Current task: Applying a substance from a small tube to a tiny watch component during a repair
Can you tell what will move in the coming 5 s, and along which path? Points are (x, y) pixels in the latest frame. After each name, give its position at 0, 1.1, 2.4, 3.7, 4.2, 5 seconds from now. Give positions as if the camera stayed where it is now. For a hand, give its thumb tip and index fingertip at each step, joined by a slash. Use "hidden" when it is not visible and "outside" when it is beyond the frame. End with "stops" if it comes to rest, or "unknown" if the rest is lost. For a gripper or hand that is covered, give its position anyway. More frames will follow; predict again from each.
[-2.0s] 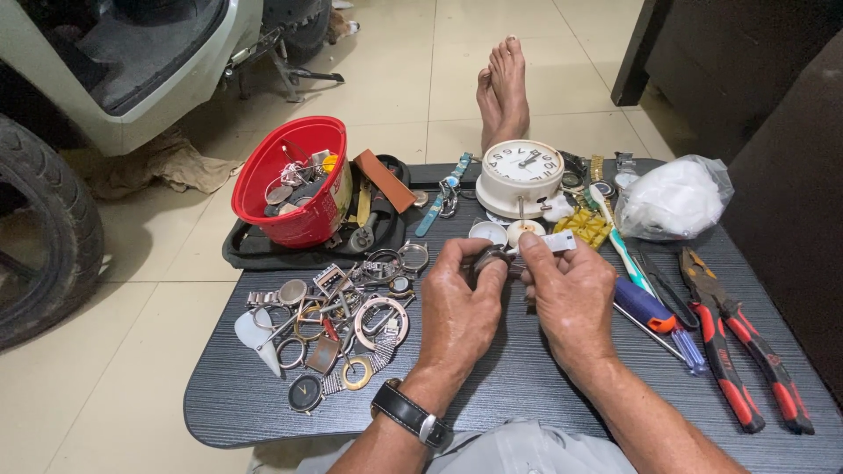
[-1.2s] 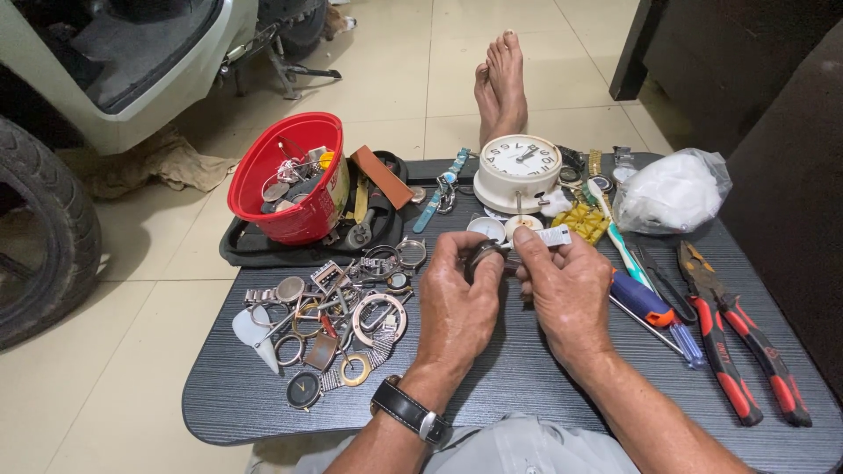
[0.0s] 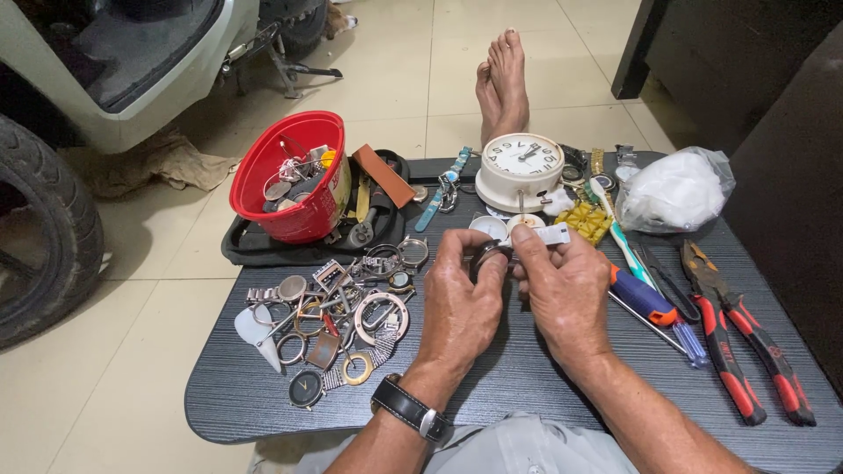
left hand: (495, 259)/(491, 245) (501, 263)/(493, 245) (495, 261)/(487, 240) (495, 260)/(490, 239) (500, 266)/(498, 238) (508, 267)/(506, 238)

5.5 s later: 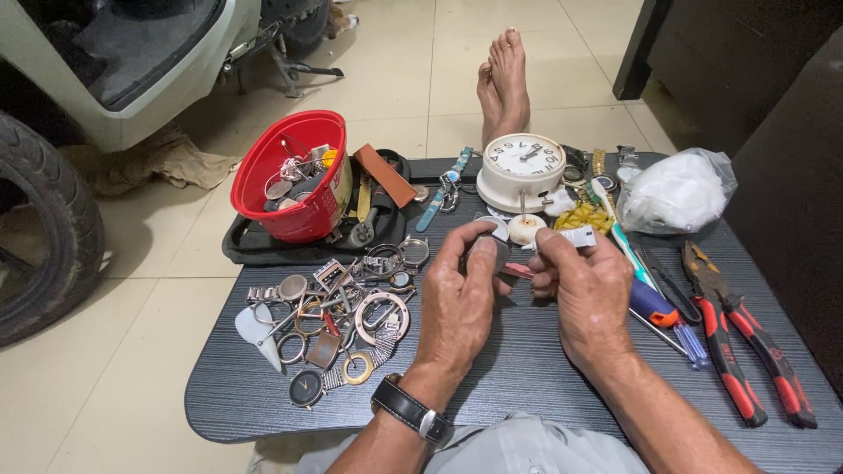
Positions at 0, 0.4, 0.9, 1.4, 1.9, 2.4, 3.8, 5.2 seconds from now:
small white glue tube: (566, 240) (552, 250) (509, 294) (510, 310) stops
round watch crystal: (489, 252) (459, 249) (459, 245) (460, 246) (463, 245) (467, 247) (475, 251) (475, 253)
pink tweezers: (519, 270) (519, 270) (519, 270) (512, 263) (612, 231) (583, 203) (512, 263) (505, 273)
small white cotton wad: (561, 201) (561, 201) (561, 201) (561, 201) (561, 201) (563, 196) (483, 253) (481, 257)
left hand: (483, 243)/(495, 230) (442, 232)/(459, 231) (448, 238)/(452, 227) (447, 237)/(453, 227) (458, 239)/(458, 228) (463, 239)/(465, 229) (478, 235)/(485, 259) (470, 242)/(475, 225)
right hand: (542, 230)/(549, 245) (532, 256)/(539, 244) (494, 298)/(499, 283) (521, 275)/(529, 271) (599, 233)/(611, 214) (595, 208)/(594, 208) (507, 275)/(502, 259) (506, 292)/(499, 269)

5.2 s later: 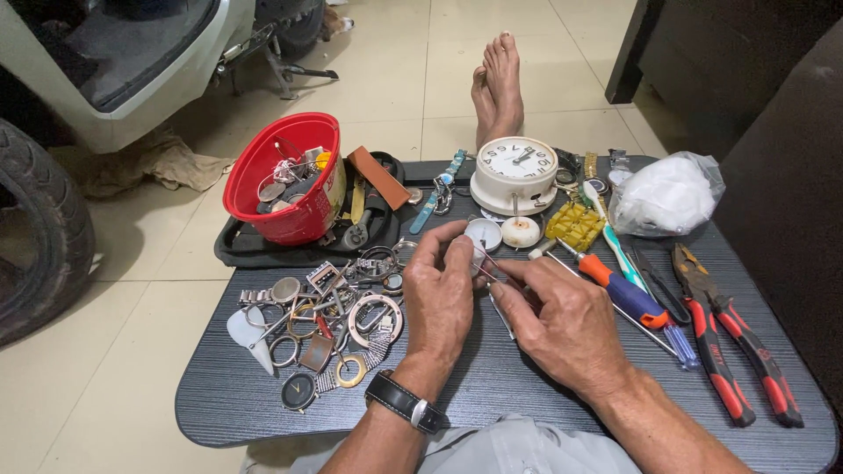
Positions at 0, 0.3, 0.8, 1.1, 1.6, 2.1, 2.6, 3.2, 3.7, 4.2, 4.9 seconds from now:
pink tweezers: (501, 274) (500, 271) (498, 268) (507, 260) (508, 258) (502, 261) (499, 270) (498, 266) (498, 266) (506, 262) (506, 262)
small white cotton wad: (477, 258) (480, 260) (472, 250) (484, 242) (486, 240) (481, 242) (481, 257) (481, 256) (475, 254) (482, 246) (483, 246)
left hand: (466, 243)/(471, 227) (471, 245)/(478, 230) (474, 267)/(469, 217) (471, 273)/(467, 219) (473, 270)/(471, 218) (472, 258)/(471, 216) (467, 239)/(476, 226) (461, 264)/(466, 220) (459, 270)/(453, 224) (474, 275)/(462, 224) (477, 264)/(466, 231)
right hand: (501, 293)/(495, 270) (506, 286)/(496, 273) (505, 286)/(497, 270) (508, 270)/(503, 267) (511, 271)/(504, 261) (507, 274)/(501, 266) (507, 289)/(504, 266) (503, 278)/(495, 269) stops

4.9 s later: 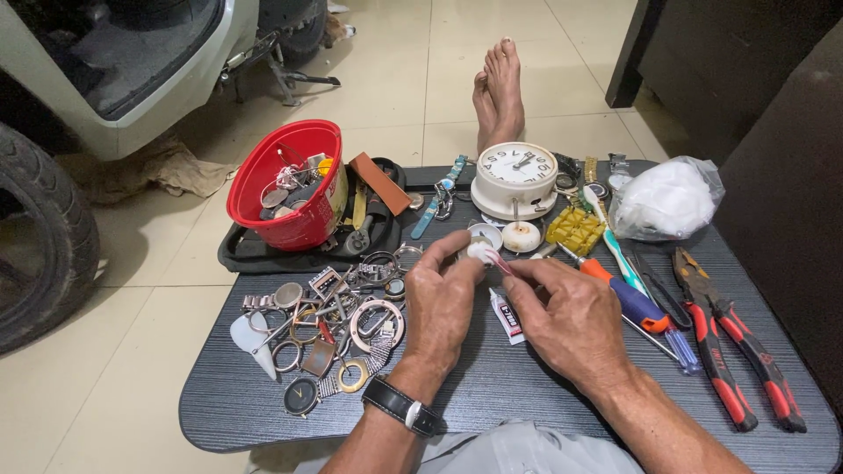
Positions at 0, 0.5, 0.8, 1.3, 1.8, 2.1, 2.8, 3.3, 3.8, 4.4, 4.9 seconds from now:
left hand: (476, 269)/(465, 236) (463, 251)/(471, 243) (468, 250)/(477, 244) (478, 274)/(470, 232) (483, 283)/(469, 224) (470, 278)/(455, 226) (481, 272)/(460, 234) (473, 248)/(463, 236) (463, 240)/(447, 239) (480, 240)/(479, 253) (460, 266)/(465, 228)
right hand: (507, 280)/(502, 272) (498, 284)/(497, 271) (499, 287)/(496, 273) (518, 276)/(516, 268) (512, 277)/(512, 270) (513, 283)/(511, 276) (523, 279)/(523, 270) (504, 291)/(497, 279) stops

